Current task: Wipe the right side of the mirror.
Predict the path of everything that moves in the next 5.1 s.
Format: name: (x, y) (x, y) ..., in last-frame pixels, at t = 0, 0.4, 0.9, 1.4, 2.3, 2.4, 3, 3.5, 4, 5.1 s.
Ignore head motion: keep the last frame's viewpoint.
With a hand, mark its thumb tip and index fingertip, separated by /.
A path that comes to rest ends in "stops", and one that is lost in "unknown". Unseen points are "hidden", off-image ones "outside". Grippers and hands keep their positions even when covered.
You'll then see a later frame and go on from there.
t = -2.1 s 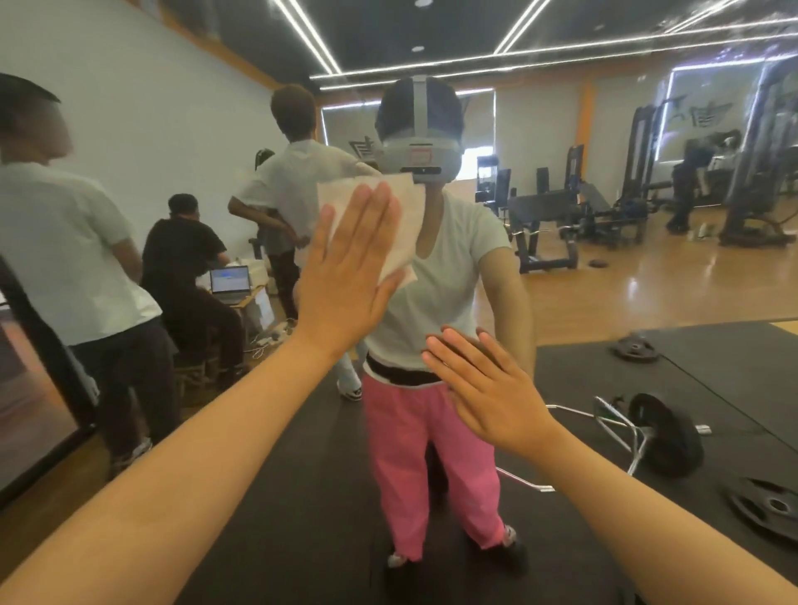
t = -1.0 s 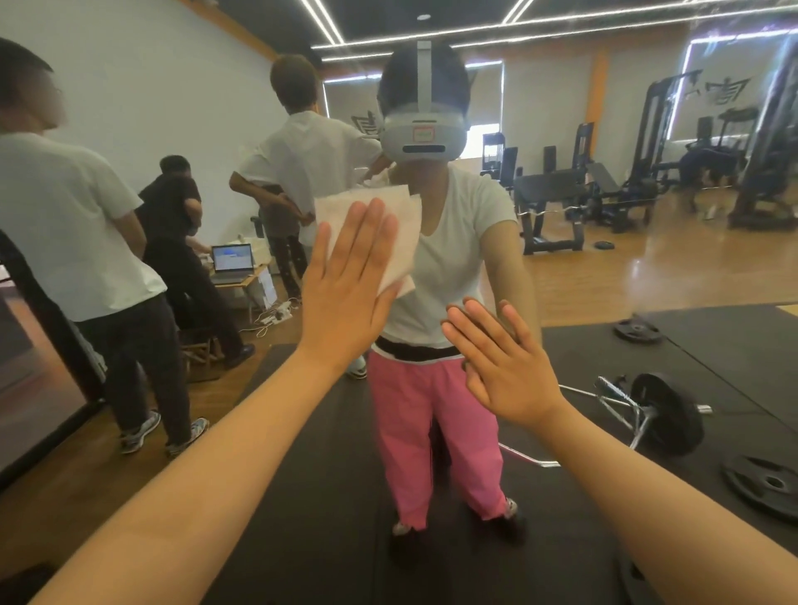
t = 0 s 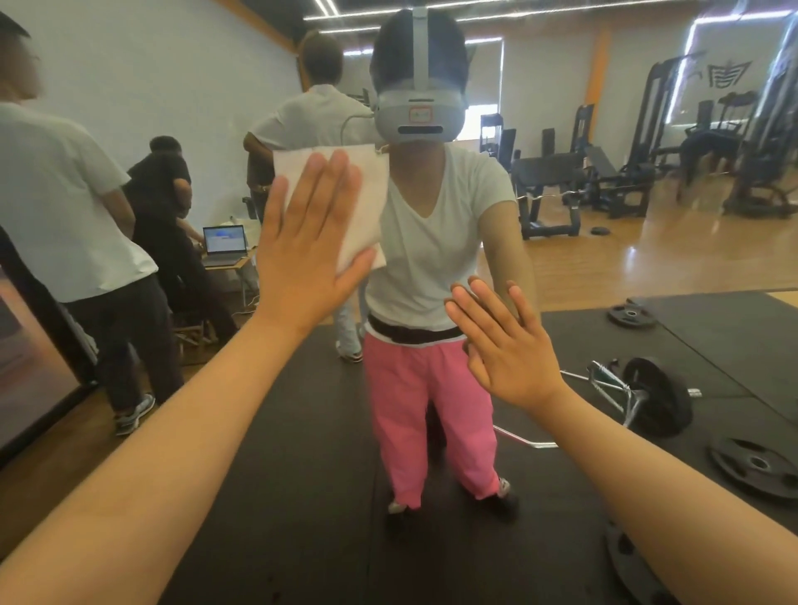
folded white paper towel: (332, 208) (343, 285) (351, 357) (300, 219) (293, 333) (296, 332) (305, 295) (165, 309) (146, 286) (221, 329)
left hand: (367, 236)/(342, 163) (377, 315)/(361, 254) (353, 382)/(369, 344) (330, 241)/(303, 180) (276, 355)/(274, 296) (222, 341)/(224, 296) (113, 296)/(99, 248) (76, 300)/(49, 248) (25, 287)/outside (123, 343)/(95, 294)
right hand: (477, 330)/(453, 290) (473, 333)/(454, 294) (472, 335)/(455, 296) (473, 337)/(453, 299) (296, 371)/(273, 316) (279, 364)/(271, 309) (276, 300)/(304, 254) (131, 330)/(124, 279) (107, 303)/(124, 250) (198, 350)/(182, 301)

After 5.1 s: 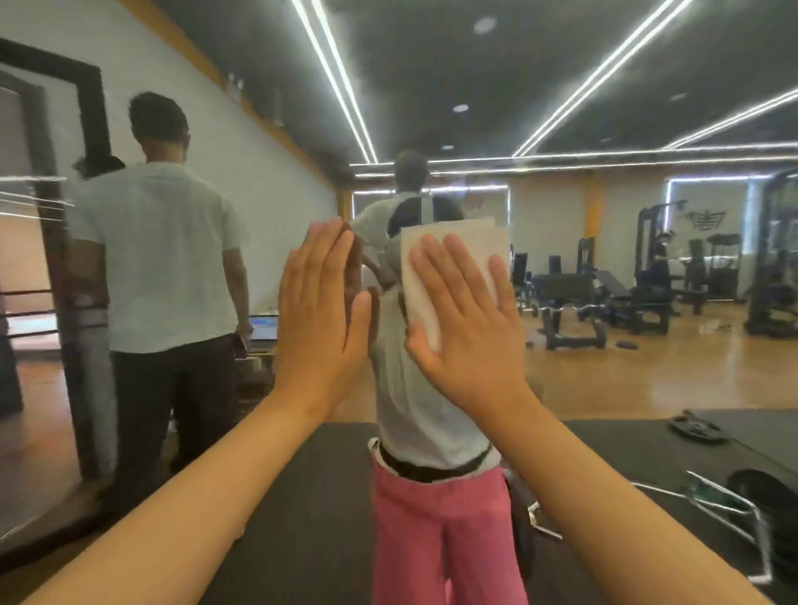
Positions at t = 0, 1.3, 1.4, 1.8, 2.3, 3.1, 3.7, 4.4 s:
folded white paper towel: (456, 284) (732, 312) outside outside (523, 219) (752, 106) (513, 3) outside
left hand: (359, 282)/(339, 225) (523, 365)/(514, 308) (526, 367)/(513, 309) (528, 365)/(513, 308) (441, 287)/(438, 234) (393, 213)/(384, 162) (489, 128)/(473, 94) (517, 10)/(505, 15)
right hand: (414, 316)/(421, 247) (683, 334)/(700, 255) (750, 331)/(773, 254) outside (473, 236)/(466, 171) (707, 108)/(731, 41) (481, 26)/outside outside

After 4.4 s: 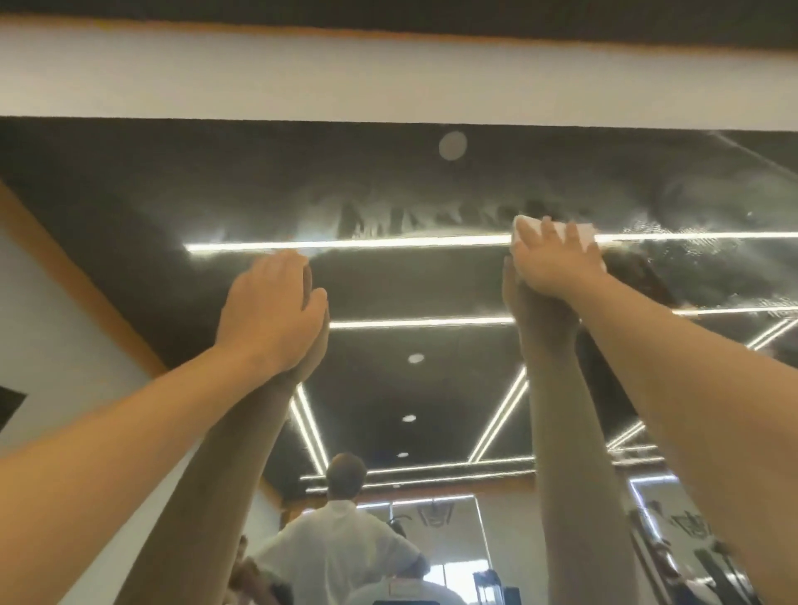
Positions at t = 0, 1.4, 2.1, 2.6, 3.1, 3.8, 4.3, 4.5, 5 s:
folded white paper towel: (557, 246) (491, 255) (506, 327) (644, 445) outside outside outside outside outside
left hand: (313, 288)/(307, 292) (247, 331)/(247, 296) outside/(243, 530) outside/(238, 532) outside outside outside outside outside
right hand: (520, 244)/(520, 219) (459, 253)/(454, 225) (476, 331)/(471, 294) (587, 435)/(588, 376) outside outside outside outside outside

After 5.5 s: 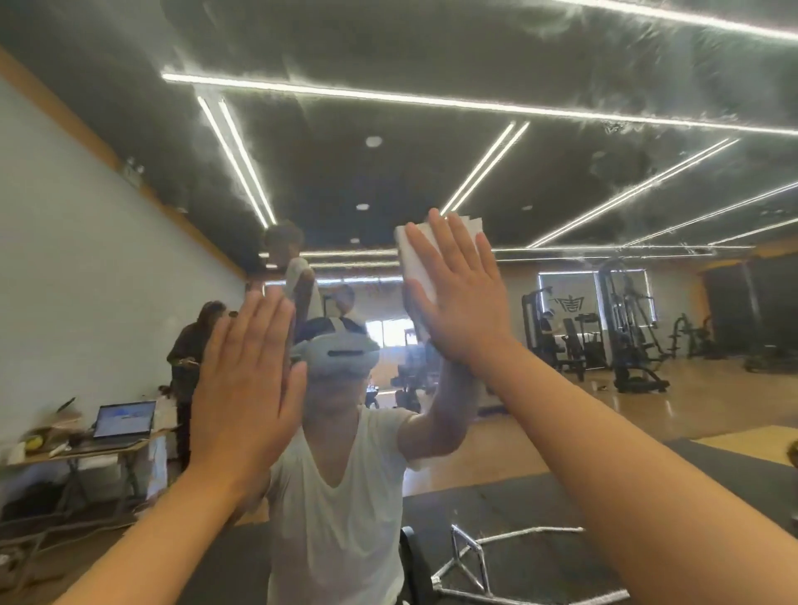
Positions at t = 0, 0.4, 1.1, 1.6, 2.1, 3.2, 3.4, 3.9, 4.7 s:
folded white paper towel: (446, 269) (580, 259) (609, 325) (616, 470) (610, 527) (453, 468) (551, 439) (512, 508) (271, 408)
left hand: (304, 354)/(286, 288) (305, 361)/(281, 299) (331, 377)/(321, 308) (334, 380)/(340, 322) (352, 424)/(350, 362) (335, 416)/(334, 362) (335, 416)/(332, 363) (335, 415)/(334, 364) (145, 471)/(138, 397)
right hand: (410, 275)/(415, 227) (549, 251)/(559, 210) (572, 317)/(601, 277) (578, 459)/(613, 417) (576, 509)/(614, 473) (422, 500)/(409, 439) (516, 443)/(520, 388) (476, 504)/(497, 449) (216, 409)/(233, 347)

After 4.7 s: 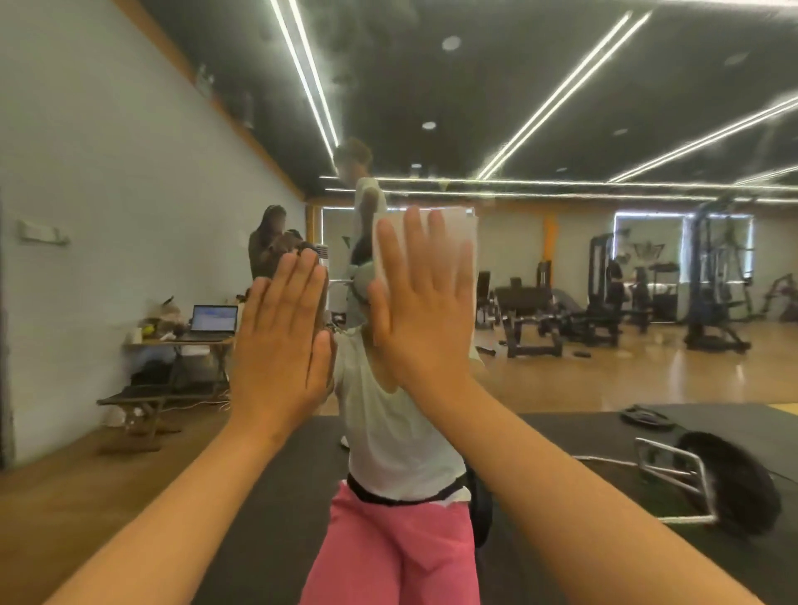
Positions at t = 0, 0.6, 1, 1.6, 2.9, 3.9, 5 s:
folded white paper towel: (426, 282) (371, 393) (371, 416) (576, 369) (423, 461) (789, 469) outside
left hand: (321, 323)/(311, 259) (316, 429)/(307, 366) (319, 455)/(304, 396) (320, 457)/(308, 397) (373, 484)/(377, 425) (527, 466)/(550, 415) (527, 464)/(547, 413)
right hand: (378, 277)/(393, 219) (330, 409)/(331, 353) (332, 434)/(332, 378) (529, 363)/(553, 312) (388, 483)/(388, 431) (748, 467)/(768, 418) outside

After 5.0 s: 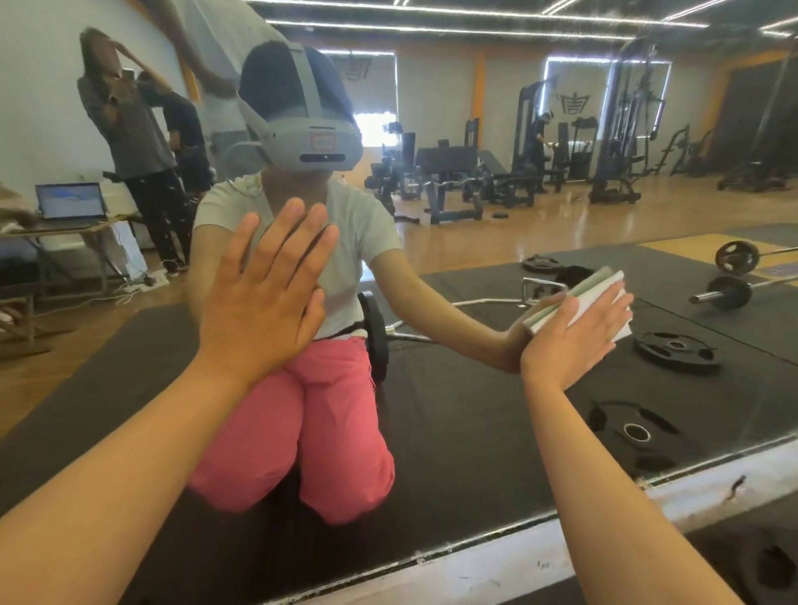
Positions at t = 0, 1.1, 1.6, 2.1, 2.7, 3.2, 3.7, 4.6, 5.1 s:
folded white paper towel: (581, 312) (522, 270) (508, 421) (486, 403) (480, 335) (459, 454) (425, 391) (401, 442) (396, 506)
left hand: (312, 276)/(321, 213) (312, 274)/(323, 211) (312, 272)/(324, 210) (313, 274)/(324, 210) (313, 275)/(327, 211) (309, 274)/(326, 212) (310, 275)/(324, 212) (211, 373)/(204, 318) (213, 379)/(204, 324)
right hand: (579, 304)/(622, 290) (512, 259)/(558, 240) (504, 412)/(546, 410) (483, 388)/(525, 386) (461, 323)/(510, 307) (457, 445)/(497, 436) (419, 375)/(467, 367) (386, 438)/(424, 414) (396, 490)/(435, 491)

